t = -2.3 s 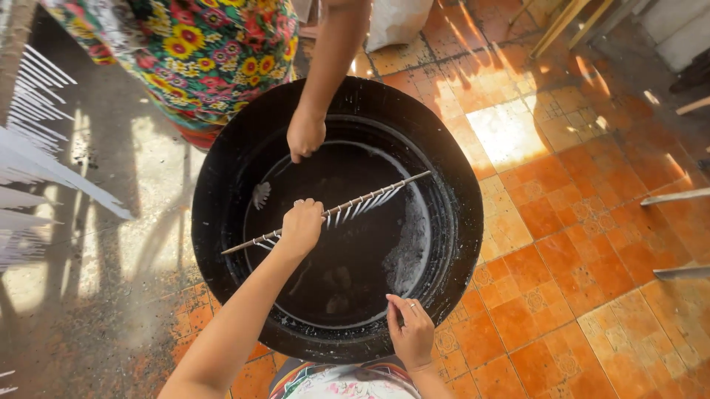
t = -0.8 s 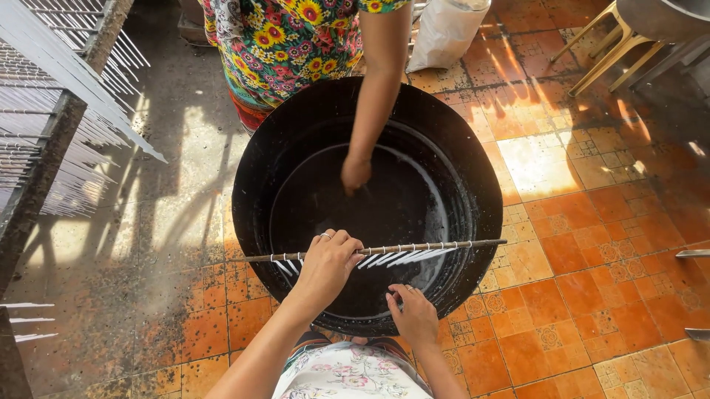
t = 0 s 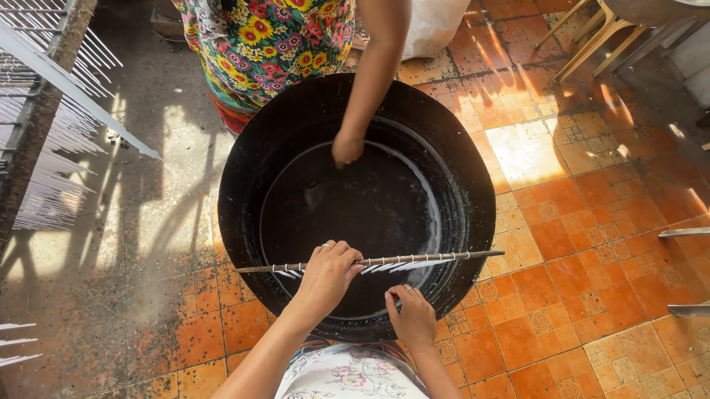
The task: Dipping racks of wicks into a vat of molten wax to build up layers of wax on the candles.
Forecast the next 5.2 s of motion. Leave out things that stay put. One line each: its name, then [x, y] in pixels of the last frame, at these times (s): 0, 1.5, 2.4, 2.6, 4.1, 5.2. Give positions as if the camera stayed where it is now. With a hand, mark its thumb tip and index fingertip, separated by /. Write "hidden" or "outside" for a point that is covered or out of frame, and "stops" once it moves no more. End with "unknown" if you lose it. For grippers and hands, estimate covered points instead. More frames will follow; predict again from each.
wooden stick with hanging white wicks: [372, 264] [368, 263] [341, 195] [335, 182] [340, 223] [365, 229]
left hand: [360, 266]/[358, 261] [358, 267]/[357, 262] [337, 196]/[335, 194] [330, 188]/[328, 184] [341, 228]/[339, 225] [362, 232]/[356, 222]
right hand: [389, 296]/[390, 297] [389, 294]/[391, 297] [390, 292]/[391, 296] [392, 290]/[392, 293] [399, 293]/[397, 296] [397, 235]/[391, 217]

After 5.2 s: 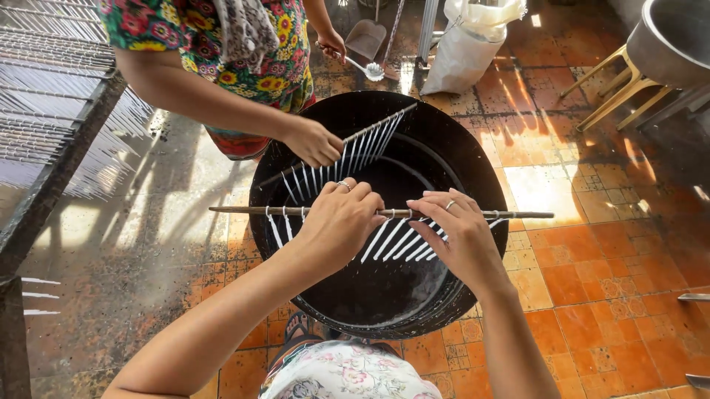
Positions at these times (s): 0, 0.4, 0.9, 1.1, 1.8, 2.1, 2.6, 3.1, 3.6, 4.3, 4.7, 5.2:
wooden stick with hanging white wicks: [386, 216] [409, 215] [407, 224] [403, 227] [409, 224] [408, 224] [403, 224] [399, 227] [397, 229] [386, 228] [383, 229] [387, 239]
left hand: [383, 220]/[378, 210] [406, 223]/[400, 201] [384, 221]/[381, 212] [383, 218]/[381, 213] [324, 231]/[315, 232] [319, 235]/[274, 219] [319, 229]/[266, 214] [314, 229]/[260, 215] [310, 251]/[262, 227] [362, 323]/[344, 332] [376, 315]/[373, 314] [371, 248]/[369, 237]
right hand: [414, 225]/[412, 207] [436, 216]/[429, 207] [431, 225]/[424, 215] [430, 230]/[417, 216] [438, 228]/[422, 219] [440, 230]/[425, 221] [436, 229]/[422, 220] [432, 234]/[416, 222] [430, 232]/[414, 222] [415, 233]/[402, 216] [405, 236]/[398, 221] [406, 243]/[400, 234]

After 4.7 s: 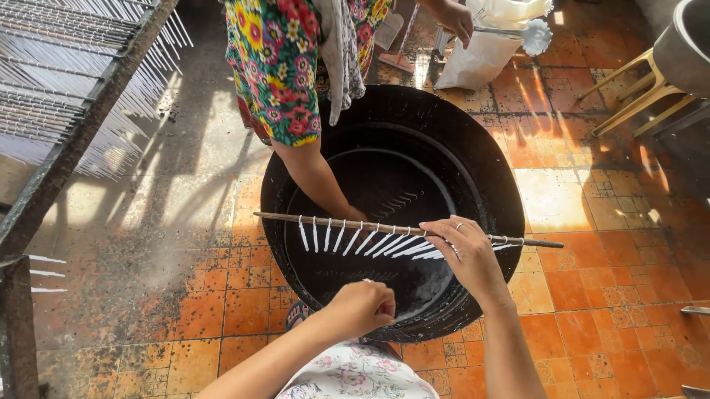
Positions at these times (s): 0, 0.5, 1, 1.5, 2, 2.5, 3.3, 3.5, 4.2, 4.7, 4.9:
wooden stick with hanging white wicks: [406, 232] [409, 242] [400, 244] [376, 200] [365, 229] [370, 213] [416, 198] [422, 201] [426, 205] [426, 218] [427, 222]
left hand: [391, 317]/[388, 316] [391, 249]/[389, 239] [381, 251]/[378, 245] [368, 204]/[363, 204] [353, 234]/[356, 234] [356, 213]/[360, 215] [397, 200]/[398, 193] [406, 203]/[405, 197] [410, 206]/[409, 198] [411, 221]/[408, 213] [413, 225]/[408, 218]
right hand: [428, 241]/[422, 224] [428, 248]/[423, 238] [423, 268]/[422, 246] [438, 280]/[433, 264] [434, 287]/[431, 274] [426, 284]/[420, 269] [451, 207]/[451, 189] [459, 207]/[457, 195] [462, 210]/[459, 199] [468, 257]/[469, 250] [430, 272]/[438, 257]

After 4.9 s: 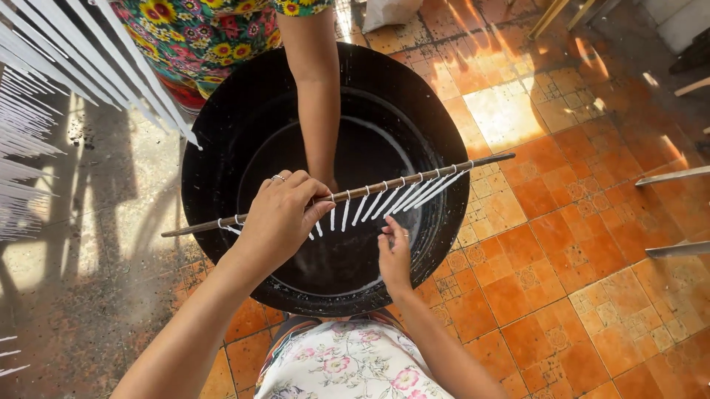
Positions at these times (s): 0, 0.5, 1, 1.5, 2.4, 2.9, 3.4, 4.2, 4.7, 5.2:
wooden stick with hanging white wicks: [347, 197] [350, 201] [348, 201] [347, 202] [339, 202] [331, 210] [329, 213] [335, 218] [337, 217] [311, 175]
left hand: [333, 205]/[327, 199] [333, 208]/[330, 201] [333, 208]/[330, 202] [330, 210]/[328, 203] [325, 209]/[321, 204] [316, 218]/[314, 212] [316, 220]/[313, 214] [320, 226]/[318, 218] [322, 223]/[321, 217] [302, 181]/[298, 176]
right hand: [381, 238]/[386, 220] [373, 239]/[382, 216] [370, 242]/[375, 224] [373, 240]/[375, 227] [394, 295]/[414, 295] [396, 271]/[404, 278] [394, 223]/[391, 212] [376, 210]/[368, 204] [376, 210]/[372, 200] [398, 221]/[394, 208]

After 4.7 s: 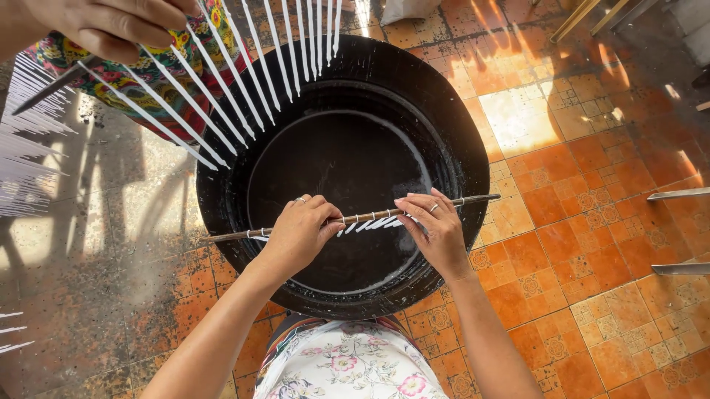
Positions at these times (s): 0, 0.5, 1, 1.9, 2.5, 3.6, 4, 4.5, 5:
wooden stick with hanging white wicks: [357, 219] [328, 172] [323, 192] [333, 192] [337, 183] [348, 205] [348, 212] [354, 221] [366, 229]
left hand: [341, 225]/[340, 218] [320, 177]/[315, 172] [321, 197]/[316, 194] [325, 199]/[321, 197] [324, 189]/[319, 187] [327, 218]/[321, 200] [323, 223]/[321, 208] [271, 242]/[278, 240] [213, 289]/[206, 290]
right hand: [398, 215]/[395, 205] [418, 227]/[415, 214] [404, 237]/[402, 222] [391, 244]/[386, 231] [422, 187]/[425, 165] [391, 197]/[384, 189] [389, 205]/[383, 195] [406, 210]/[395, 204] [415, 214]/[407, 198]

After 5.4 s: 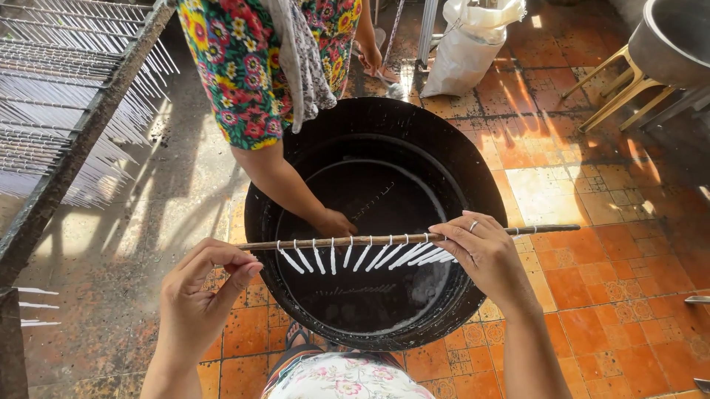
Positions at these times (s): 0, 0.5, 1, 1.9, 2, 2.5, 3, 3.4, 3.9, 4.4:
wooden stick with hanging white wicks: [397, 242] [401, 250] [400, 260] [391, 285] [391, 285] [392, 281] [386, 257] [367, 242] [362, 247] [386, 224]
left hand: [256, 265]/[250, 265] [338, 272]/[343, 267] [378, 269]/[379, 257] [375, 291]/[374, 285] [376, 291]/[374, 285] [379, 289]/[375, 284] [371, 264]/[365, 257] [360, 248]/[355, 246] [358, 251]/[354, 249] [377, 231]/[372, 227]
right hand: [437, 243]/[432, 228] [437, 255]/[432, 238] [427, 261]/[423, 253] [412, 287]/[409, 276] [412, 287]/[408, 276] [413, 284]/[409, 270] [458, 273]/[464, 256] [458, 312]/[460, 297] [463, 332]/[462, 315] [446, 242]/[445, 226]

